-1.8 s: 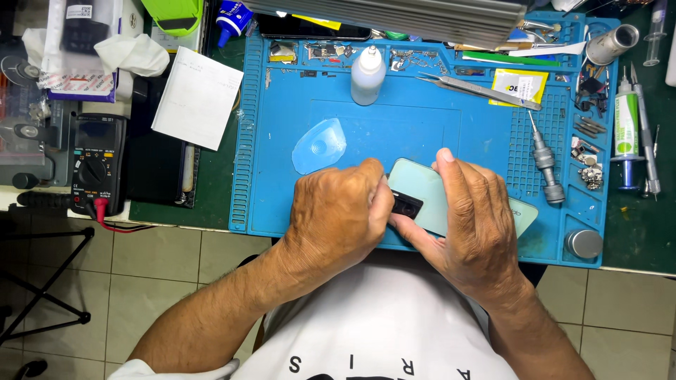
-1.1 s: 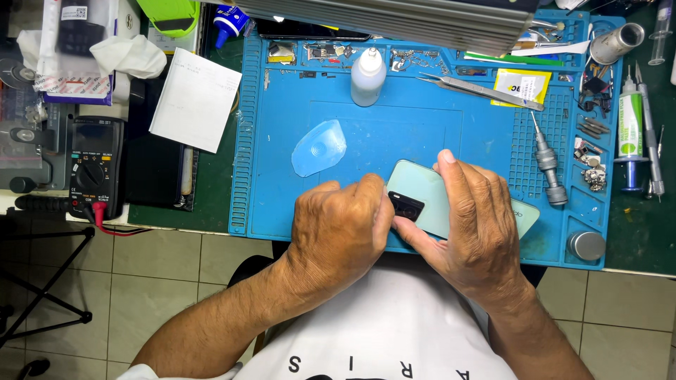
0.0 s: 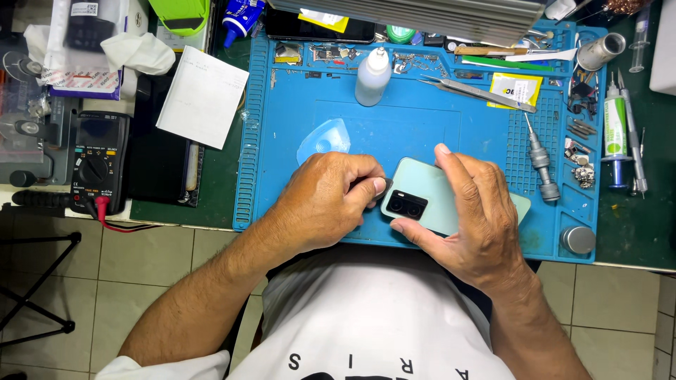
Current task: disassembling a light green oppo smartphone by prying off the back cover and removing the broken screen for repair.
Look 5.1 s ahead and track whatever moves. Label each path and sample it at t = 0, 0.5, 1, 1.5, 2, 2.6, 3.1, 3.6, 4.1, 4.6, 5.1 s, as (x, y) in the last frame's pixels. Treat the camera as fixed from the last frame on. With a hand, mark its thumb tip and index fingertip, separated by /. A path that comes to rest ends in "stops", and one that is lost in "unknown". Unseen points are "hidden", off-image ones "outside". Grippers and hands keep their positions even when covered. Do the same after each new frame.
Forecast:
light green Oppo smartphone: (454, 203) (461, 196) (479, 162) (489, 168) (477, 165) (474, 167) (471, 185) (474, 194) (482, 199) (485, 204) (474, 200)
thin metal pry blade with black label: (382, 187) (345, 158) (308, 130) (308, 130) (308, 130) (308, 130) (308, 130) (313, 122) (322, 124) (388, 180) (391, 182)
left hand: (377, 180)/(377, 199) (353, 128)/(355, 116) (464, 252)/(433, 163) (459, 250)/(439, 181) (434, 233)/(441, 191) (414, 223)/(419, 218) (397, 197)/(396, 198) (327, 132)/(307, 116) (323, 132)/(312, 120) (385, 184)/(395, 188) (398, 184)/(403, 186)
right hand: (393, 220)/(442, 152) (434, 171)/(448, 161) (528, 118)/(500, 103) (564, 133)/(534, 78) (533, 123)/(520, 69) (535, 120)/(491, 84) (525, 137)/(468, 111) (528, 150)/(467, 128) (529, 154)/(472, 138) (531, 154)/(469, 149) (536, 154)/(458, 144)

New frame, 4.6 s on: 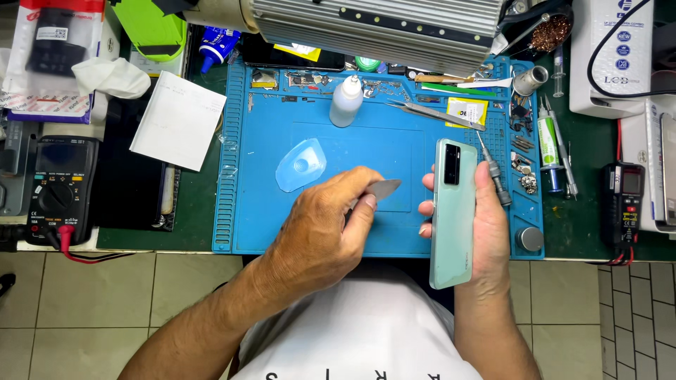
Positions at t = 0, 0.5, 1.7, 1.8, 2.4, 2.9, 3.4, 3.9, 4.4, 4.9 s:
light green Oppo smartphone: (453, 213) (444, 209) (444, 211) (444, 208) (454, 201) (445, 193) (406, 195) (403, 195) (403, 194) (410, 195)
thin metal pry blade with black label: (370, 194) (372, 197) (377, 188) (374, 187) (354, 163) (331, 173) (307, 182) stops
left hand: (368, 198)/(377, 201) (379, 198)/(383, 200) (386, 188)/(389, 191) (383, 186)/(381, 189) (360, 172)/(355, 159) (374, 180)/(361, 147) (372, 202)/(366, 215) (386, 195)/(375, 204) (384, 197)/(373, 205) (388, 203)/(393, 197)
right hand: (487, 167)/(435, 165) (492, 167)/(426, 160) (491, 165)/(424, 159) (493, 163)/(425, 158) (510, 160)/(448, 128) (494, 160)/(458, 134) (453, 102)/(438, 98) (378, 90)/(371, 81) (384, 76)/(369, 64) (436, 89)/(442, 86)

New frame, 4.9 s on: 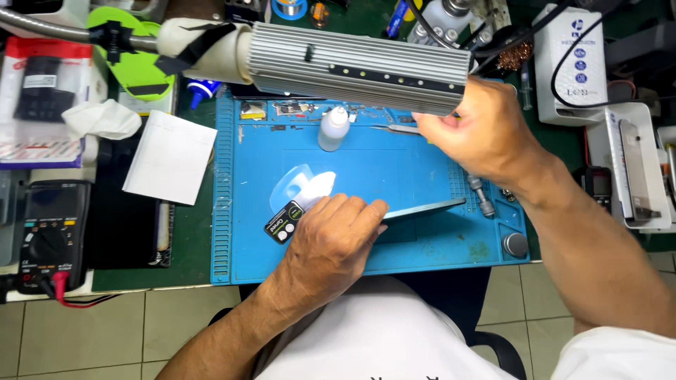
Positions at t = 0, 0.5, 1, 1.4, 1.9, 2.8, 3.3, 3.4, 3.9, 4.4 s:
light green Oppo smartphone: (401, 213) (399, 213) (397, 214) (396, 215) (396, 212) (431, 224) (430, 228) (432, 227) (433, 229) (439, 225)
SIM ejector pin: hidden (450, 193) (443, 199) (442, 202) (412, 166) (370, 115) stops
left hand: (382, 223)/(386, 217) (384, 220)/(384, 215) (384, 219)/(383, 214) (385, 218)/(381, 215) (379, 219)/(382, 214) (404, 190)/(405, 194) (399, 199)/(401, 205) (397, 198)/(400, 203) (397, 186)/(402, 193) (375, 190)/(381, 198)
right hand: (417, 113)/(422, 110) (452, 194)/(455, 182) (449, 201)/(450, 191) (450, 202)/(448, 195) (389, 112)/(382, 108) (441, 203)/(444, 169) (435, 204)/(435, 170) (437, 204)/(436, 170) (438, 203)/(437, 171) (450, 200)/(453, 169)

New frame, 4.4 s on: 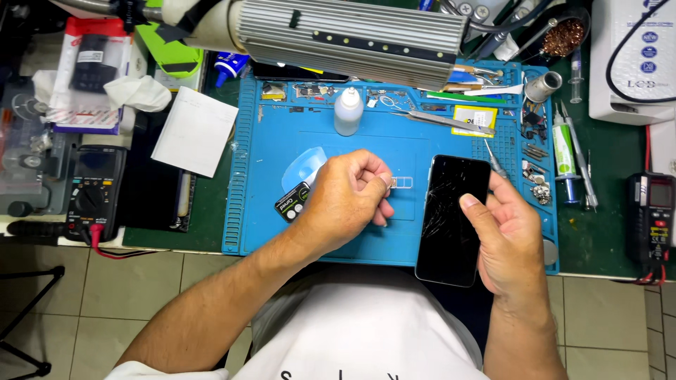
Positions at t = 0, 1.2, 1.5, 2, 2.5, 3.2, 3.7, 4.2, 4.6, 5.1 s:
light green Oppo smartphone: (452, 221) (509, 217) (515, 216) (518, 216) (519, 216) (519, 217) (520, 216) (519, 215) (512, 217) (481, 218)
SIM card tray: (399, 183) (422, 134) hidden hidden hidden hidden hidden hidden hidden hidden
metal tweezers: (445, 121) (445, 121) (445, 121) (453, 120) (522, 32) (529, 8) (526, 9) (526, 10) outside (526, 35)
left hand: (384, 177)/(389, 185) (404, 124)/(405, 126) (401, 122)/(398, 121) (442, 110)/(445, 113) (506, 77)/(502, 72) (543, 37)/(538, 44) (535, 32)/(520, 38) (530, 29)/(515, 35) (514, 35)/(517, 41) (503, 118)/(484, 144)
right hand: (466, 194)/(473, 162) (537, 206)/(550, 176) (545, 207)/(556, 177) (550, 204)/(563, 182) (550, 207)/(562, 178) (551, 207)/(561, 178) (551, 206)/(561, 177) (551, 206)/(560, 177) (543, 205)/(553, 176) (510, 196)/(509, 158)

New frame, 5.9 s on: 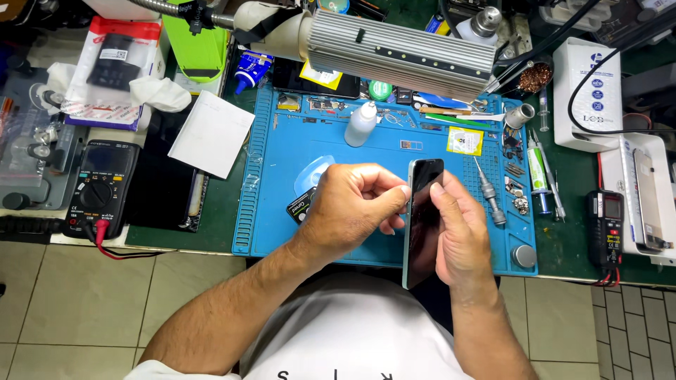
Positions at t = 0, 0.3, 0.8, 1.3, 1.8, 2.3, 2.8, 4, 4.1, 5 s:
light green Oppo smartphone: (423, 222) (422, 219) (424, 222) (425, 221) (438, 216) (439, 214) (438, 220) (439, 205) stops
thin metal pry blade with black label: (311, 198) (311, 198) (311, 198) (311, 198) (311, 198) (311, 198) (311, 198) (339, 181) (340, 184) (372, 215)
left hand: (407, 196)/(411, 193) (404, 192)/(411, 186) (408, 205)/(414, 194) (409, 211)/(413, 198) (420, 258)/(425, 242) (421, 255)/(427, 241) (413, 241)/(421, 237) (357, 194)/(334, 168) (353, 197)/(332, 177) (386, 206)/(388, 213)
right hand: (436, 187)/(424, 166) (435, 185)/(431, 161) (434, 188)/(432, 162) (437, 187)/(434, 162) (448, 180)/(437, 172) (449, 180)/(440, 168) (457, 181)/(446, 161) (478, 183)/(430, 161) (478, 183)/(426, 164) (481, 184)/(426, 167)

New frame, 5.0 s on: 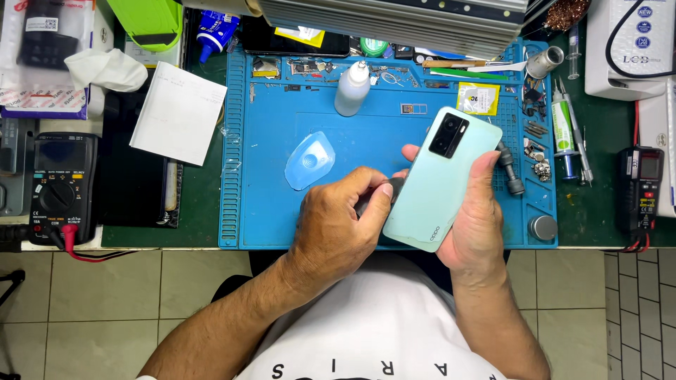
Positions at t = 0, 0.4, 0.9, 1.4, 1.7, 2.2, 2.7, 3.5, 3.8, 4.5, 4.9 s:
light green Oppo smartphone: (441, 179) (442, 180) (442, 179) (449, 179) (444, 179) (433, 182) (426, 180) stops
thin metal pry blade with black label: (370, 196) (370, 195) (369, 196) (392, 183) (367, 193) (369, 192) (394, 185) (378, 177) (380, 176) (380, 171) (371, 181)
left hand: (383, 190)/(387, 196) (384, 189)/(386, 196) (383, 189)/(386, 195) (380, 189)/(373, 214) (383, 188)/(388, 201) (385, 181)/(389, 201) (390, 182)/(389, 203) (383, 177)/(384, 188) (386, 173)/(386, 184) (386, 168)/(386, 182) (385, 170)/(383, 191)
right hand: (497, 157)/(430, 136) (495, 160)/(433, 135) (494, 159)/(433, 135) (493, 173)/(436, 139) (495, 164)/(433, 139) (468, 149)/(425, 143) (442, 149)/(449, 118) (391, 185)/(479, 114) (398, 188)/(485, 120) (404, 183)/(480, 116) (437, 168)/(446, 123)

